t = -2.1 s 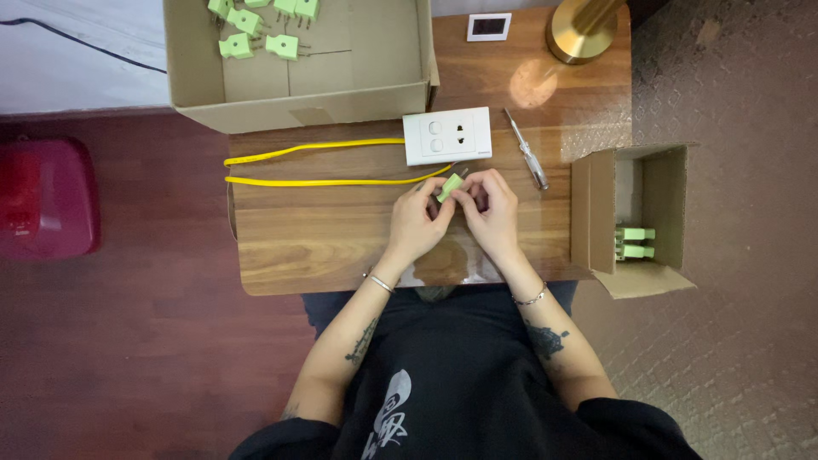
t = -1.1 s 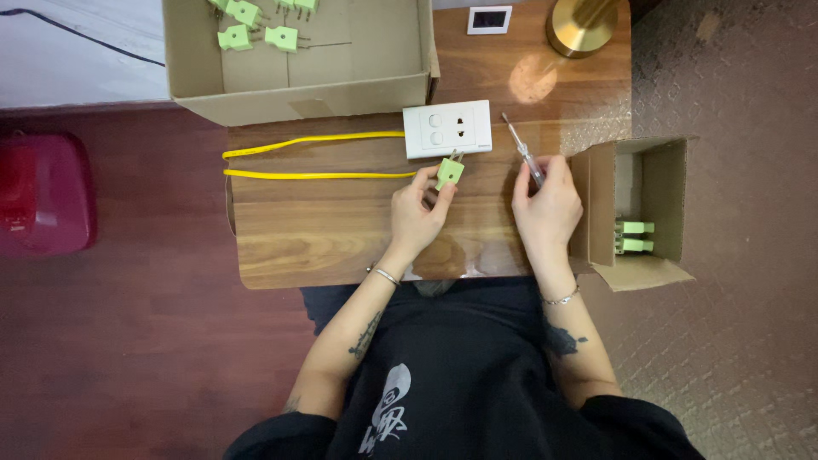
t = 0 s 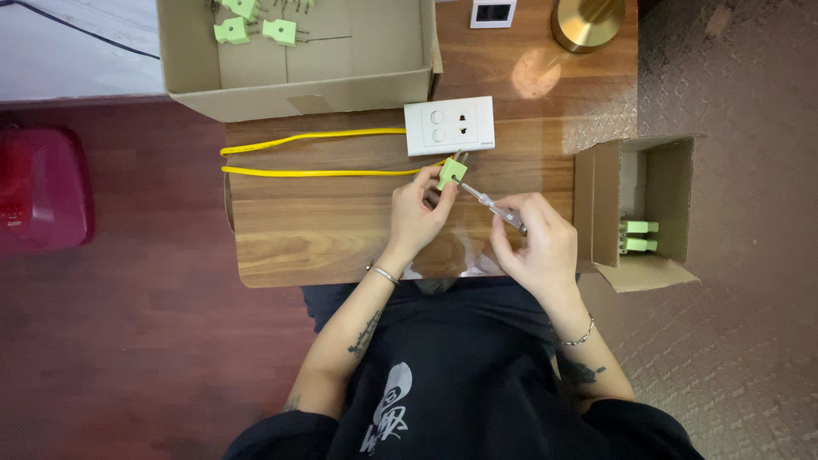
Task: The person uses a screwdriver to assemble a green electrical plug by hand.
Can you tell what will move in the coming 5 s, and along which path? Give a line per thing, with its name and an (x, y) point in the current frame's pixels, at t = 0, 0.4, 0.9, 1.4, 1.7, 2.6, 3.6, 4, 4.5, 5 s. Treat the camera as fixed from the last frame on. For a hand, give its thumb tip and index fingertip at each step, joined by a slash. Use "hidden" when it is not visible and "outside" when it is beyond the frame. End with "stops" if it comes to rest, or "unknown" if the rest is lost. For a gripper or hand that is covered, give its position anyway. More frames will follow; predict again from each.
right hand: (499, 219)/(497, 209) (498, 219)/(495, 206) (497, 207)/(501, 186) (495, 210)/(496, 199) (493, 212)/(498, 193) (494, 205)/(499, 191) (493, 207)/(503, 189) (497, 206)/(497, 191) (497, 213)/(502, 204) (493, 202)/(500, 200)

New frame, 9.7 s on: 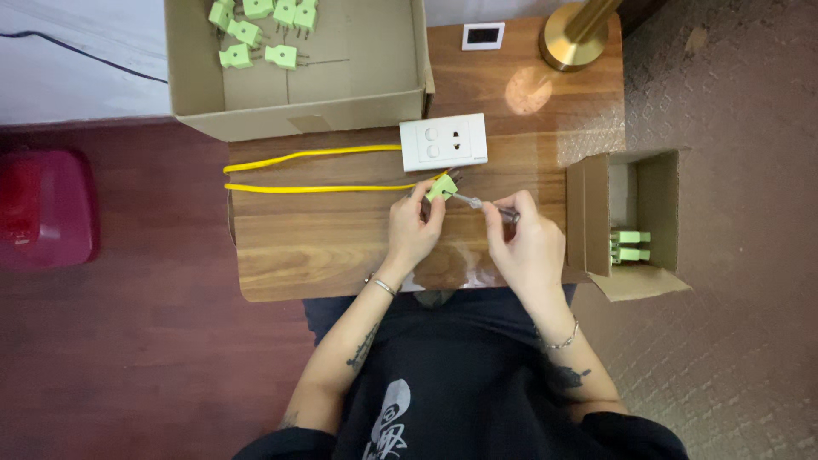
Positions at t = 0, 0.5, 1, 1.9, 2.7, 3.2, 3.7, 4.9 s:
clear-handled tester screwdriver: (482, 204) (483, 211) (478, 209) (512, 206) (508, 156) stops
light green two-pin plug: (442, 189) (444, 188) (442, 190) (445, 194) (448, 196) (466, 195) (648, 213) hidden
left hand: (439, 200)/(441, 189) (443, 199)/(443, 190) (440, 200)/(440, 189) (445, 206)/(445, 194) (448, 206)/(445, 195) (465, 206)/(461, 191) (635, 216)/(650, 205) (634, 213)/(637, 221)
right hand: (488, 211)/(501, 213) (488, 222)/(493, 212) (481, 218)/(493, 213) (517, 210)/(523, 202) (509, 173)/(521, 169) (508, 168)/(520, 156) (509, 167)/(519, 156) (516, 167)/(521, 158)

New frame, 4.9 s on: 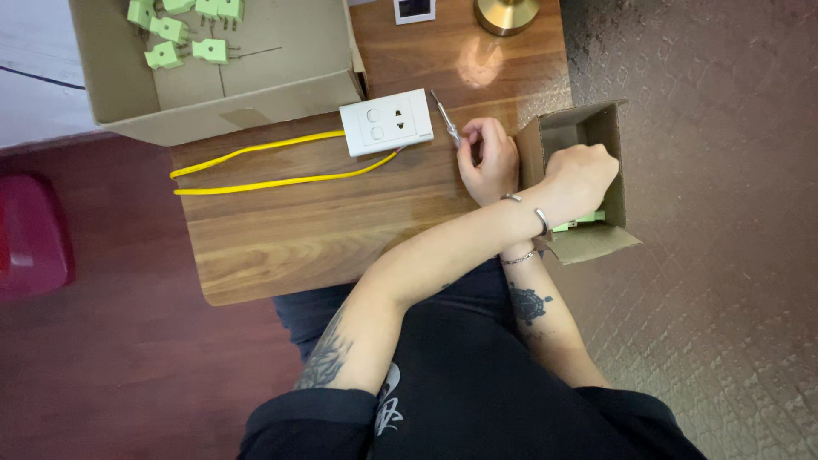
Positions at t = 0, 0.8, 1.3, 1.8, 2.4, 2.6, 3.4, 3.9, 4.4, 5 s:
clear-handled tester screwdriver: (452, 128) (451, 128) (447, 130) (447, 129) (447, 130) (447, 129) (446, 130) (449, 131) (455, 131) (459, 152)
light green two-pin plug: (210, 50) (210, 50) (214, 51) (218, 52) (287, 73) (348, 148) (400, 186) stops
left hand: (589, 176)/(592, 183) (588, 188)/(601, 172) (249, 41)/(261, 30) (215, 65)/(216, 43) (302, 89)/(282, 56) (356, 168)/(345, 138) (409, 199)/(399, 175) (408, 194)/(398, 175) stops
right hand: (463, 142)/(465, 131) (465, 141)/(465, 132) (465, 140)/(464, 136) (465, 139)/(464, 134) (464, 141)/(462, 136) (463, 141)/(463, 134) (456, 143)/(459, 134) (448, 147)/(462, 143) (456, 145)/(468, 141) (443, 149)/(463, 144)

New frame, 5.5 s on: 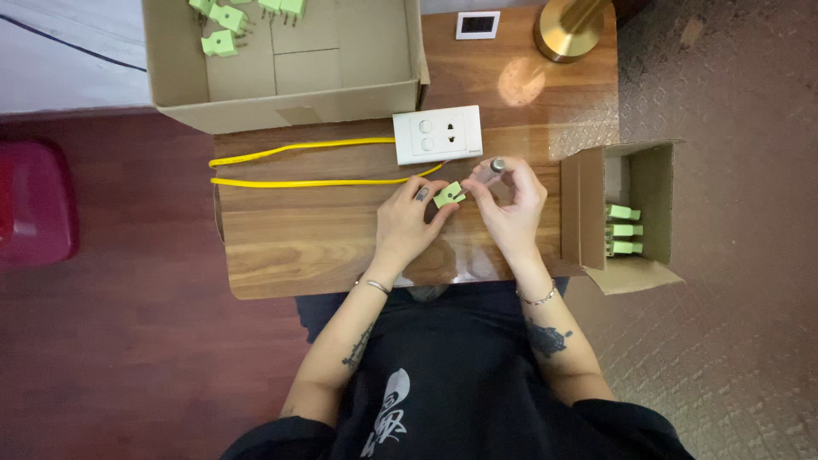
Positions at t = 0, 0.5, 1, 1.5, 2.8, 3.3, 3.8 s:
clear-handled tester screwdriver: (479, 179) (473, 178) (465, 185) (461, 189) (467, 191) (462, 182) (461, 190)
right hand: (464, 178)/(486, 169) (450, 175)/(482, 172) (444, 181)/(470, 188) (443, 191)/(458, 187) (457, 196)/(461, 178) (468, 188)/(453, 167) (457, 193)/(450, 183)

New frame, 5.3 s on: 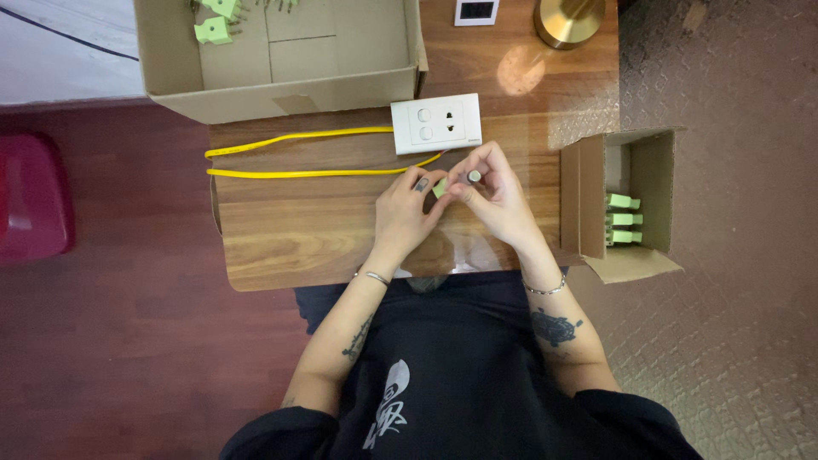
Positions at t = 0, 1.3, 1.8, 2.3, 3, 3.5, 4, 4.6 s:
clear-handled tester screwdriver: (467, 179) (459, 180) (458, 178) (463, 177) (513, 138) stops
right hand: (451, 185)/(468, 171) (454, 184)/(445, 171) (449, 186)/(451, 167) (452, 183)/(456, 167) (515, 150)/(528, 152) (515, 160)/(518, 153) (488, 171)/(484, 167) (479, 177)/(475, 172)

